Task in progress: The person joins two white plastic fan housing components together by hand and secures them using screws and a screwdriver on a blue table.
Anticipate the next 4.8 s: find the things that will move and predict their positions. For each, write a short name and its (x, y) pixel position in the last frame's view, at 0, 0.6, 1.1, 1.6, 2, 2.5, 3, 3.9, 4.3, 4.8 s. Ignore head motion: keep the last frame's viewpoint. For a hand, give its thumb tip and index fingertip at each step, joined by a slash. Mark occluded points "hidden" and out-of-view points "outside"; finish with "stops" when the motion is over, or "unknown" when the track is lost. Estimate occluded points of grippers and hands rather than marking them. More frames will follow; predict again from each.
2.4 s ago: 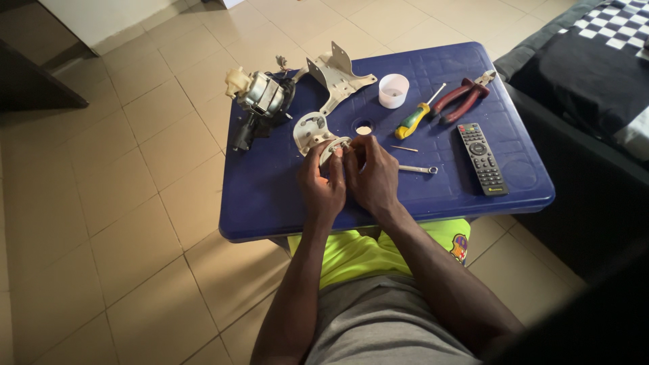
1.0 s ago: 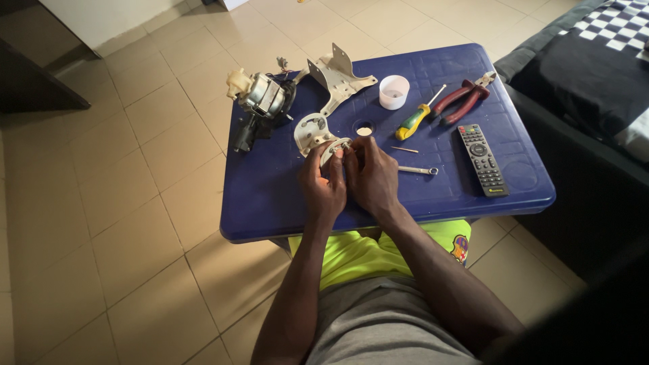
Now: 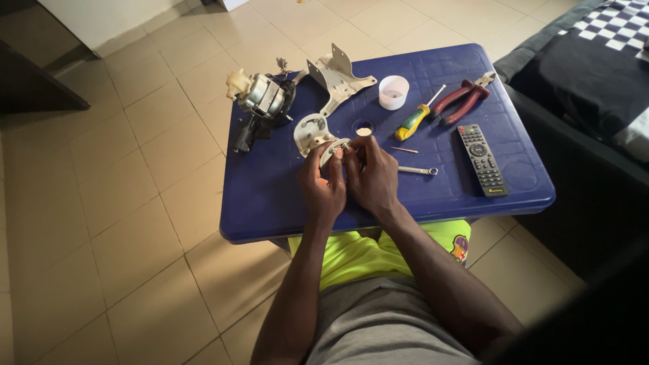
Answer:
small silver wrench: (410, 169) (410, 169) (410, 169) (410, 169) (410, 169) (410, 169) (410, 169) (411, 170) (423, 168) (437, 147)
right hand: (347, 150)/(354, 147) (348, 150)/(355, 147) (381, 139)/(387, 142) (458, 141)/(461, 137) (428, 165)/(429, 152) (428, 167)/(429, 154) (434, 162)/(431, 154) (431, 171)/(429, 169) (439, 164)/(433, 160) (446, 127)/(439, 130)

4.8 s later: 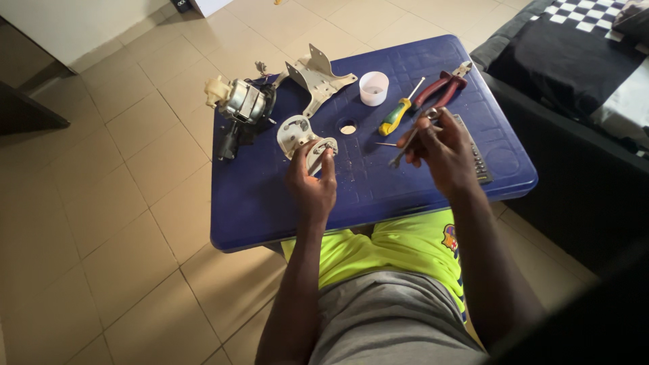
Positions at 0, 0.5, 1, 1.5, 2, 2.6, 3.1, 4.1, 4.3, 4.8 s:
small silver wrench: (412, 140) (380, 139) (378, 143) (380, 142) (380, 141) (379, 143) (378, 142) (379, 142) (381, 138) (380, 122)
right hand: (421, 120)/(415, 124) (395, 124)/(386, 128) (394, 128)/(382, 133) (393, 128)/(379, 135) (395, 129)/(379, 134) (392, 129)/(380, 137) (391, 129)/(379, 136) (392, 129)/(378, 137) (393, 124)/(381, 132) (397, 108)/(377, 119)

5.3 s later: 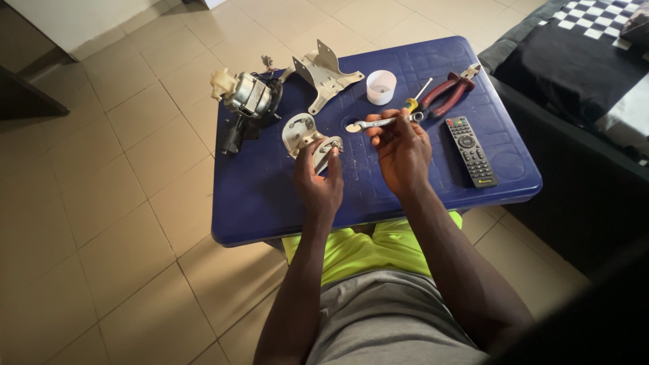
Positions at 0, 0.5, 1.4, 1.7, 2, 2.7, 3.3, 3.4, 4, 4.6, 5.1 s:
small silver wrench: (389, 121) (393, 119) (390, 126) (370, 122) (353, 123) (362, 119) (363, 124) (362, 124) (373, 128) (354, 141) (346, 140)
right hand: (408, 110)/(387, 116) (404, 111)/(395, 114) (398, 113)/(388, 113) (366, 118)/(363, 122) (347, 119)/(347, 128) (364, 107)/(354, 121) (369, 109)/(358, 124) (368, 110)/(358, 124) (366, 127)/(361, 125) (356, 142)/(350, 142) (350, 141)/(350, 140)

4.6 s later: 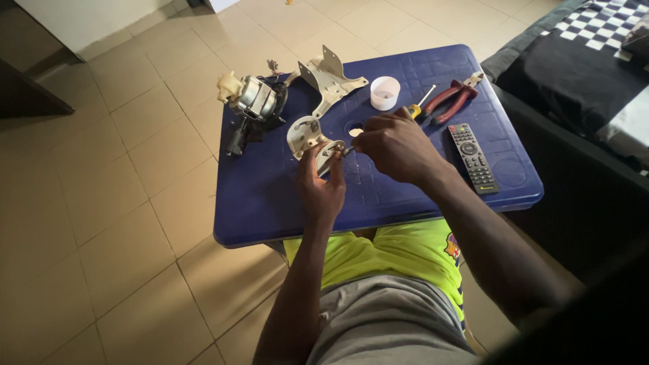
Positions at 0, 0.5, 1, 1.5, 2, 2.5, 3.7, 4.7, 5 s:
left hand: (339, 154)/(330, 144) (345, 158)/(329, 142) (340, 154)/(330, 143) (341, 153)/(331, 142) (344, 153)/(332, 150) (345, 156)/(340, 133) (344, 155)/(344, 136) (345, 157)/(341, 143) (344, 152)/(339, 149)

